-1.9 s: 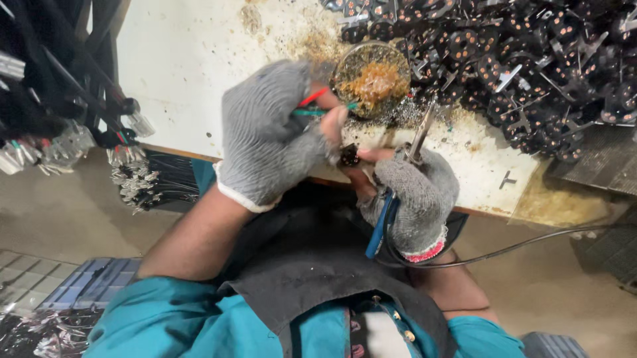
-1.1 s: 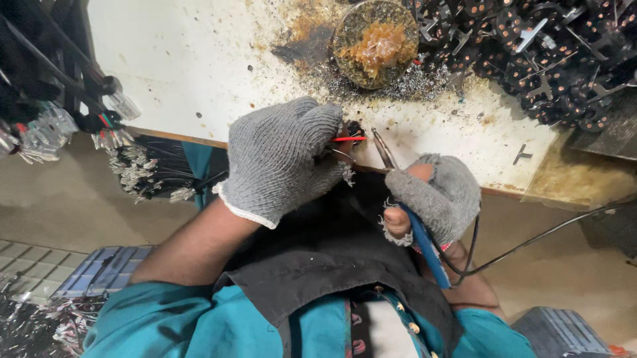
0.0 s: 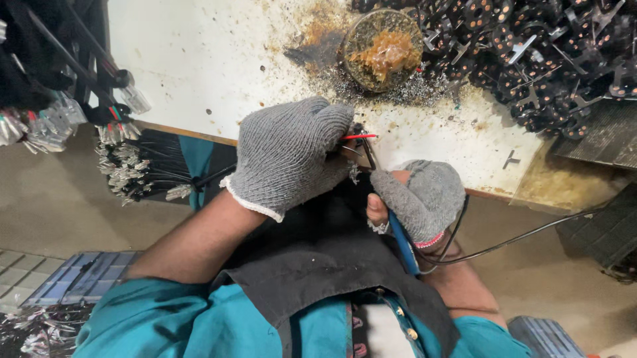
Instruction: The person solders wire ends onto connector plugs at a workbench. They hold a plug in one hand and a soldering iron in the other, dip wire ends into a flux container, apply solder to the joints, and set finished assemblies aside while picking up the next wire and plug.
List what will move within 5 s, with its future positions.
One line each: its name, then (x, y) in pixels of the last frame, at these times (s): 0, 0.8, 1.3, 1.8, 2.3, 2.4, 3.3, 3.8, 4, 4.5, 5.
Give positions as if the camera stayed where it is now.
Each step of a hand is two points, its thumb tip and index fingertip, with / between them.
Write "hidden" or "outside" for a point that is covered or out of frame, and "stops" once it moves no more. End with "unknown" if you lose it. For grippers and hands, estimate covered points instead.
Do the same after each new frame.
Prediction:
blue-handled soldering iron: (390, 209) (401, 211) (419, 208) (455, 171) (426, 211) (425, 210) (461, 166) (444, 169) (456, 165) (454, 184) (456, 183)
round black connector plug: (355, 130) (369, 123) (370, 122) (371, 127) (371, 125) (371, 123) (371, 127) (373, 124) (373, 127) (393, 143) (375, 121)
black cable with red and green wires: (344, 139) (356, 134) (357, 133) (358, 136) (359, 135) (359, 134) (358, 137) (359, 136) (358, 137) (368, 167) (355, 168)
left hand: (349, 155)/(337, 130) (360, 155)/(351, 126) (359, 152)/(353, 118) (358, 153)/(347, 127) (358, 155)/(351, 124) (359, 154)/(351, 123) (358, 152)/(347, 129) (365, 151)/(355, 123) (363, 152)/(353, 127) (374, 183)/(367, 173) (356, 189)/(354, 172)
right hand: (369, 195)/(370, 180) (380, 183)/(392, 205) (395, 196)/(403, 180) (425, 152)/(450, 130) (401, 195)/(404, 179) (399, 193)/(403, 176) (403, 155)/(438, 127) (368, 159)/(384, 141) (379, 153)/(388, 145) (387, 172)/(395, 169) (383, 174)/(392, 165)

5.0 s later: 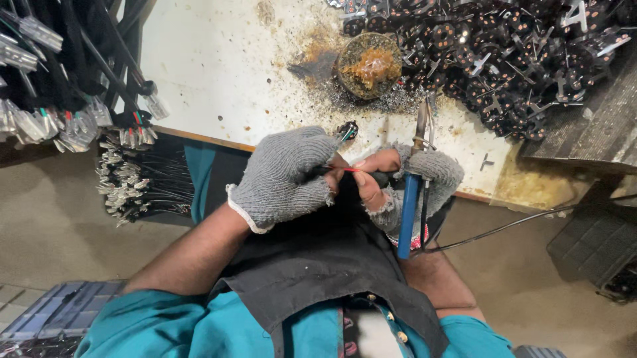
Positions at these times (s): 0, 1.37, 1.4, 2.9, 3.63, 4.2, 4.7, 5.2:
blue-handled soldering iron: (413, 181) (426, 161) (426, 161) (396, 170) (387, 174) (399, 209) (388, 207) (392, 208)
round black connector plug: (348, 130) (336, 17) (335, 16) (353, 144) (352, 142) stops
black cable with red and green wires: (333, 168) (322, 74) (321, 73) (342, 144) stops
left hand: (333, 184)/(332, 171) (345, 79)/(332, 72) (345, 79)/(332, 72) (341, 154)/(331, 146) (341, 155)/(335, 144) (339, 158)/(333, 148) (342, 156)/(343, 133) (343, 153)/(343, 133)
right hand: (356, 174)/(363, 168) (379, 140)/(409, 133) (379, 140)/(409, 133) (357, 153)/(368, 138) (354, 155)/(364, 144) (372, 194)/(377, 176) (369, 194)/(366, 181) (370, 199)/(371, 181)

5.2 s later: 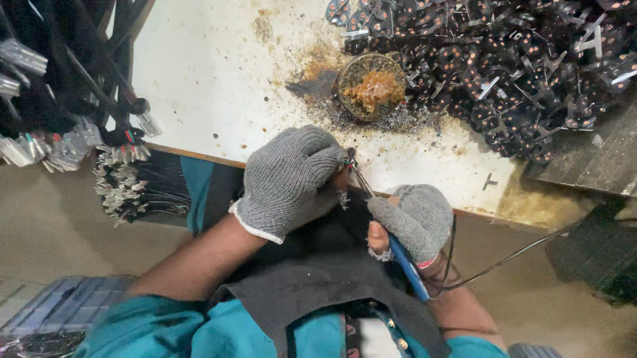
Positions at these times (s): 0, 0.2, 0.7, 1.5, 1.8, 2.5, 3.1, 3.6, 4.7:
blue-handled soldering iron: (390, 233) (393, 234) (382, 236) (387, 233) (408, 220) (412, 201) (411, 230) (409, 230) (431, 207)
right hand: (368, 221)/(369, 204) (374, 220)/(374, 205) (362, 222)/(364, 214) (367, 224)/(371, 208) (384, 209)/(397, 194) (384, 200)/(398, 168) (387, 210)/(387, 194) (382, 213)/(382, 196) (400, 206)/(412, 175)

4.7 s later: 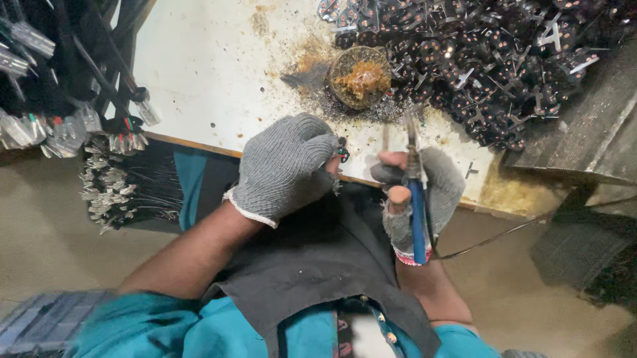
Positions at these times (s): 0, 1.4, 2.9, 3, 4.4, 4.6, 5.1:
blue-handled soldering iron: (416, 189) (424, 190) (410, 183) (410, 184) (373, 201) stops
round black connector plug: hidden hidden (353, 171) (353, 173) (344, 142) stops
left hand: (334, 159)/(330, 150) outside (339, 174)/(350, 165) (339, 175)/(348, 167) (343, 150)/(344, 132) stops
right hand: (387, 188)/(398, 161) (394, 157)/(428, 153) (362, 178)/(380, 172) (360, 182)/(374, 177) (353, 197)/(366, 205) (351, 196)/(365, 212) (349, 200)/(359, 199)

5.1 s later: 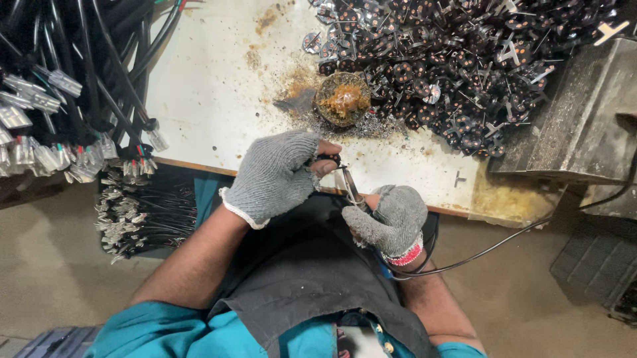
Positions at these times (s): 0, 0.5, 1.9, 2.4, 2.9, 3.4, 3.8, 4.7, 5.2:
blue-handled soldering iron: (365, 215) (364, 215) (383, 225) (386, 209) (402, 184) (383, 181) (428, 215) (420, 241) (420, 243)
round black connector plug: (332, 159) (333, 160) (338, 168) (329, 165) (351, 165) (351, 161) (347, 168) stops
black cable with red and green wires: hidden hidden hidden hidden hidden hidden (307, 213) (337, 222) (325, 222)
left hand: (333, 169)/(333, 152) (333, 168)/(335, 152) (335, 169)/(332, 161) (324, 173)/(327, 162) (331, 192)/(334, 173) (130, 56)/(92, 11) (271, 223)/(289, 193) (344, 230)/(339, 218) (343, 231)/(349, 200)
right hand: (343, 215)/(354, 215) (342, 218)/(359, 219) (358, 217)/(366, 207) (356, 195)/(361, 184) (362, 158)/(386, 161) (340, 161)/(367, 161) (375, 199)/(386, 186) (356, 222)/(362, 217) (359, 224)/(363, 219)

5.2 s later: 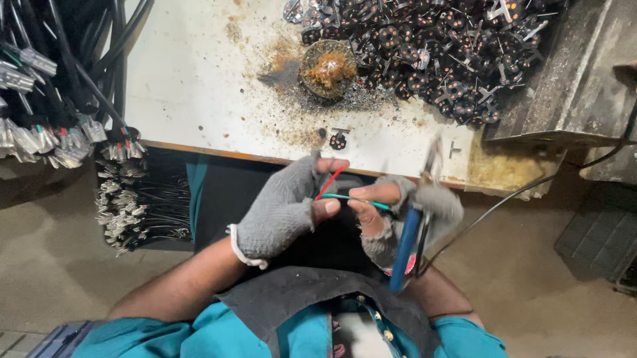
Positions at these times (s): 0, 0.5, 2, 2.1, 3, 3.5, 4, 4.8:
blue-handled soldering iron: (415, 214) (404, 203) (405, 191) (403, 190) (383, 157) (370, 161) (380, 185) (377, 208)
black cable with red and green wires: (318, 197) (319, 187) (313, 186) (315, 187) (277, 84) (275, 125) (310, 151) (316, 150)
left hand: (335, 203)/(341, 173) (336, 194)/(329, 185) (333, 198)/(326, 187) (330, 196)/(325, 186) (309, 91)/(296, 89) (305, 127)/(295, 124) (325, 151)/(317, 147) (324, 157)/(317, 145)
right hand: (353, 198)/(358, 193) (345, 194)/(353, 188) (349, 191)/(353, 186) (350, 190)/(354, 185) (347, 141)/(356, 139) (334, 150)/(349, 133) (356, 198)/(370, 158) (354, 194)/(355, 179)

